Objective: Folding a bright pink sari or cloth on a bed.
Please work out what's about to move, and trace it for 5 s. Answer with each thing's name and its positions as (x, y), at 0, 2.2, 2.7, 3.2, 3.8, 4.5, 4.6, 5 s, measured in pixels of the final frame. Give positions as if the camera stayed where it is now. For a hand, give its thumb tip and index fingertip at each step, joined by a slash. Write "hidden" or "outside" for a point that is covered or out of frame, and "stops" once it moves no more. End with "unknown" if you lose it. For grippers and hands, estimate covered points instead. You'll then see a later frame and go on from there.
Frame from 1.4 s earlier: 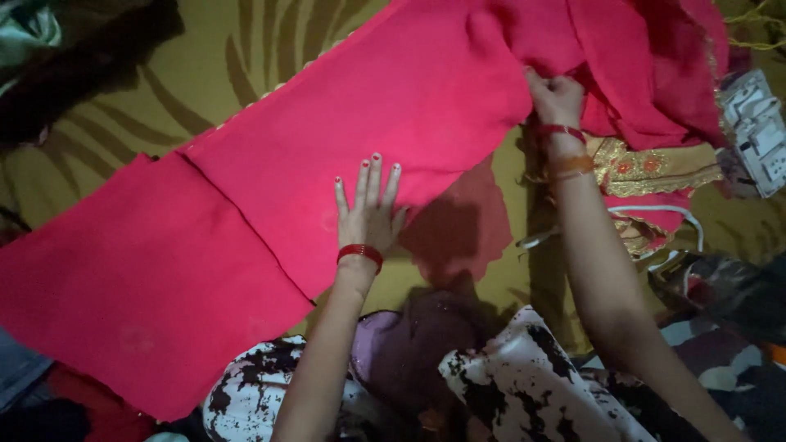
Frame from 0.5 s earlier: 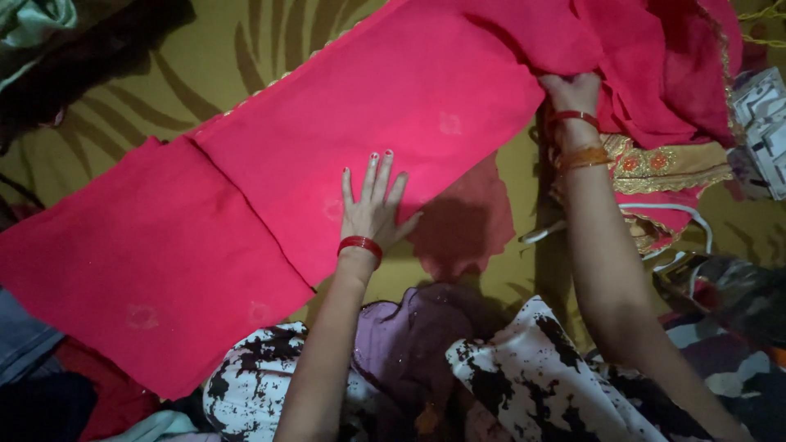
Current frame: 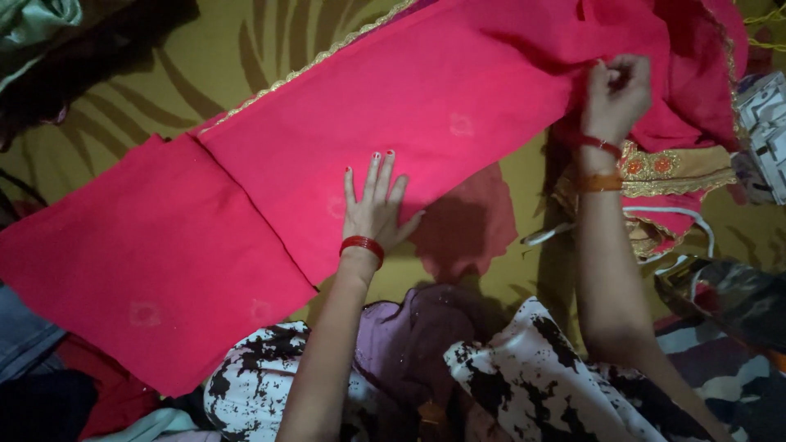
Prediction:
bright pink sari with gold trim: (375, 135) (351, 138) (358, 144) (362, 145) (376, 135) stops
left hand: (420, 216)/(400, 174) (294, 104)/(286, 87) (295, 105)/(266, 68) (295, 106)/(253, 66) (372, 167)/(338, 122) stops

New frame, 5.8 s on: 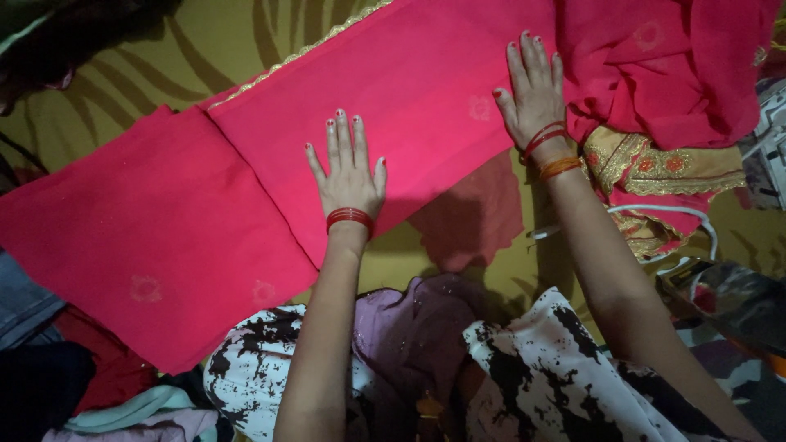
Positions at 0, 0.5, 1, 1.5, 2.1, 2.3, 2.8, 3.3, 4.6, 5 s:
bright pink sari with gold trim: (387, 133) (386, 133) (386, 134) (386, 134) (386, 134) (386, 134) (386, 133) (387, 130) (382, 122) (378, 118)
left hand: (382, 159)/(354, 116) (382, 161)/(353, 116) (382, 160)/(354, 116) (382, 161)/(353, 116) (381, 160)/(353, 116) (382, 160)/(353, 116) (380, 160)/(351, 116) (379, 161)/(352, 117) (317, 88)/(295, 47) (331, 35)/(319, 19)
right hand: (495, 86)/(514, 42) (495, 88)/(514, 42) (495, 88)/(514, 43) (495, 88)/(514, 43) (495, 88)/(514, 42) (496, 87)/(514, 42) (428, 123)/(431, 77) (402, 142)/(401, 90) (409, 130)/(409, 77) (412, 129)/(409, 78)

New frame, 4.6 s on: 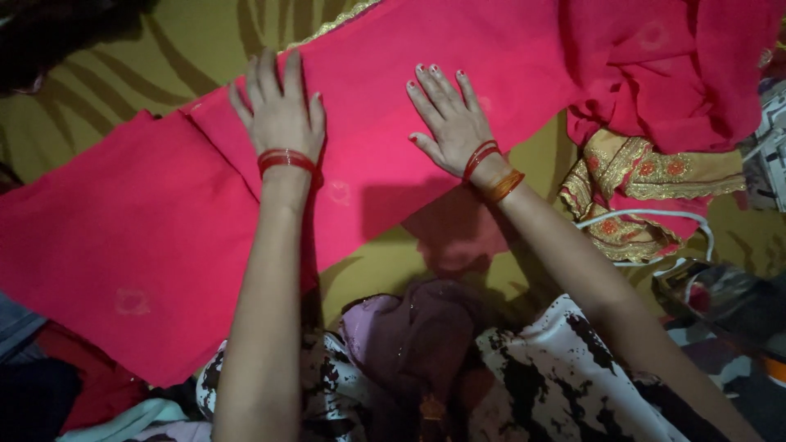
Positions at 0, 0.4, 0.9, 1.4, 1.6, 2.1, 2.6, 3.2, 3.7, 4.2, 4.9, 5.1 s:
bright pink sari with gold trim: (383, 129) (379, 125) (386, 135) (392, 150) (400, 152) (406, 186) (401, 202) (450, 191) (507, 104) (512, 123) (521, 131) (514, 140)
left hand: (316, 94)/(292, 52) (330, 39)/(317, 22) (354, 64)/(334, 20) (363, 132)/(332, 83) (314, 165)/(297, 131) (122, 391)/(42, 398) (122, 366)/(88, 335) (329, 278)/(282, 214) (334, 189)/(325, 157) (291, 163)/(262, 134) (247, 190)/(206, 194) (292, 211)/(240, 215)
right hand: (410, 137)/(411, 83) (413, 136)/(410, 84) (397, 139)/(389, 84) (430, 111)/(437, 52) (435, 110)/(441, 53) (322, 264)/(304, 210) (289, 308)/(264, 262) (359, 197)/(326, 166) (426, 141)/(409, 137) (394, 213)/(382, 191) (363, 317)/(347, 305) (365, 293)/(353, 279)

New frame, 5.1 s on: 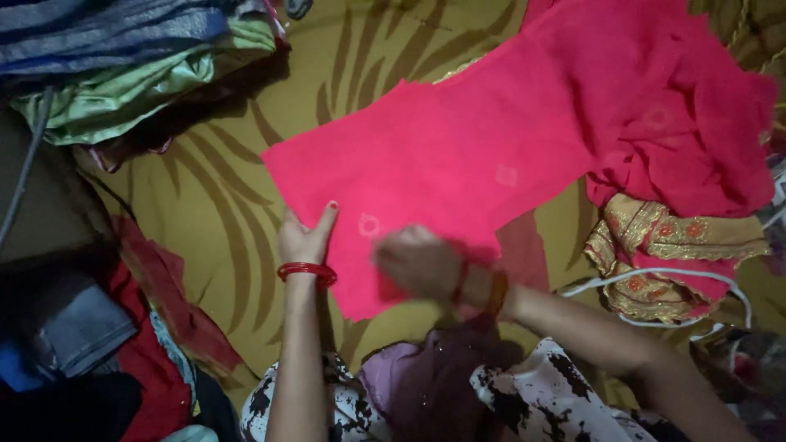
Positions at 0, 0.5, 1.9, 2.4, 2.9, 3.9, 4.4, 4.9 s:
bright pink sari with gold trim: (516, 147) (492, 157) (448, 151) (443, 156) (441, 157) (462, 162) (459, 160) (455, 159)
left hand: (333, 205)/(293, 208) (259, 220)/(231, 206) (405, 186)/(382, 147) (385, 125)/(366, 93) (383, 175)/(387, 164) (379, 187)/(384, 173) (380, 194)/(383, 178) (382, 195)/(385, 181)
right hand: (388, 271)/(379, 259) (361, 288)/(343, 267) (510, 144)/(515, 128) (471, 129)/(480, 99) (480, 135)/(479, 118) (574, 147)/(568, 132) (586, 139)/(587, 122) (580, 126)/(579, 113)

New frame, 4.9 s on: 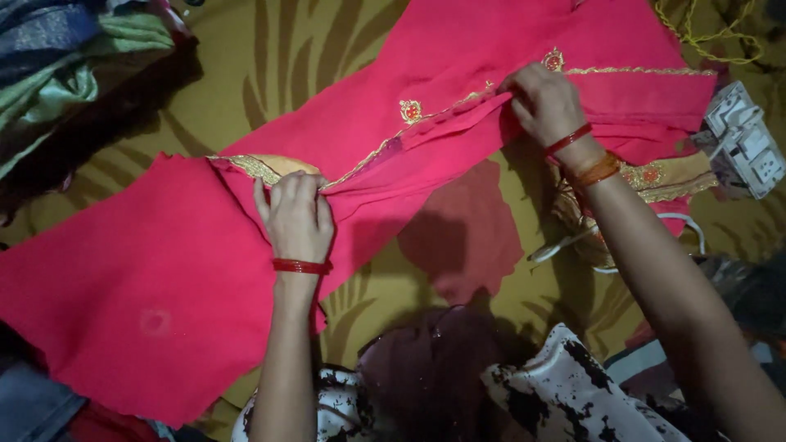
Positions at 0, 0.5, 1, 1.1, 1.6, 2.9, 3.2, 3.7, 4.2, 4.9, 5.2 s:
bright pink sari with gold trim: (393, 147) (391, 152) (388, 154) (388, 153) (384, 165) (384, 160) (378, 154) (376, 153) (392, 156) (414, 165) (421, 166)
left hand: (319, 197)/(320, 183) (321, 201)/(322, 187) (320, 204)/(323, 189) (319, 203)/(323, 190) (320, 200)/(324, 186) (322, 193)/(325, 179) (312, 190)/(315, 180) (301, 191)/(304, 180) (288, 195)/(294, 185) (291, 196)/(296, 187) (396, 220)/(398, 166)
right hand: (517, 96)/(514, 83) (515, 89)/(510, 79) (531, 74)/(534, 59) (552, 88)/(555, 74) (579, 113)/(579, 105) unknown

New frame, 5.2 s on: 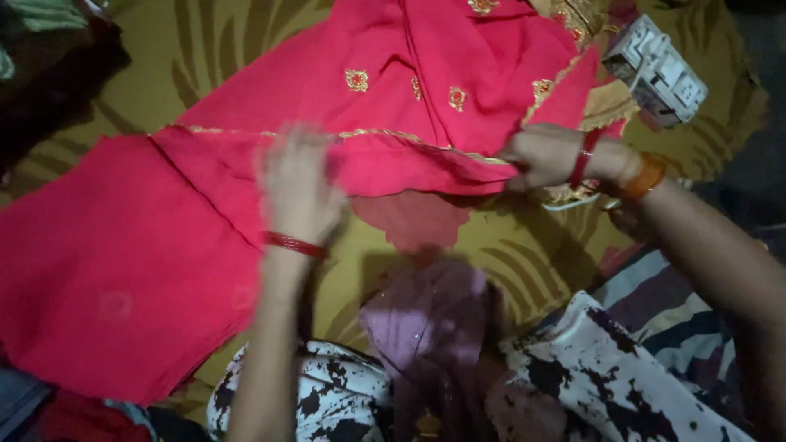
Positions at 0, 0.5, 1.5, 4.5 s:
bright pink sari with gold trim: (356, 135) (370, 127) (362, 92) (424, 112)
left hand: (338, 192)/(330, 136) (428, 181)/(428, 157) (352, 150)/(340, 127) (453, 234)/(463, 220)
right hand: (512, 189)/(515, 170) (491, 145)/(479, 128) (375, 129)/(367, 119) outside

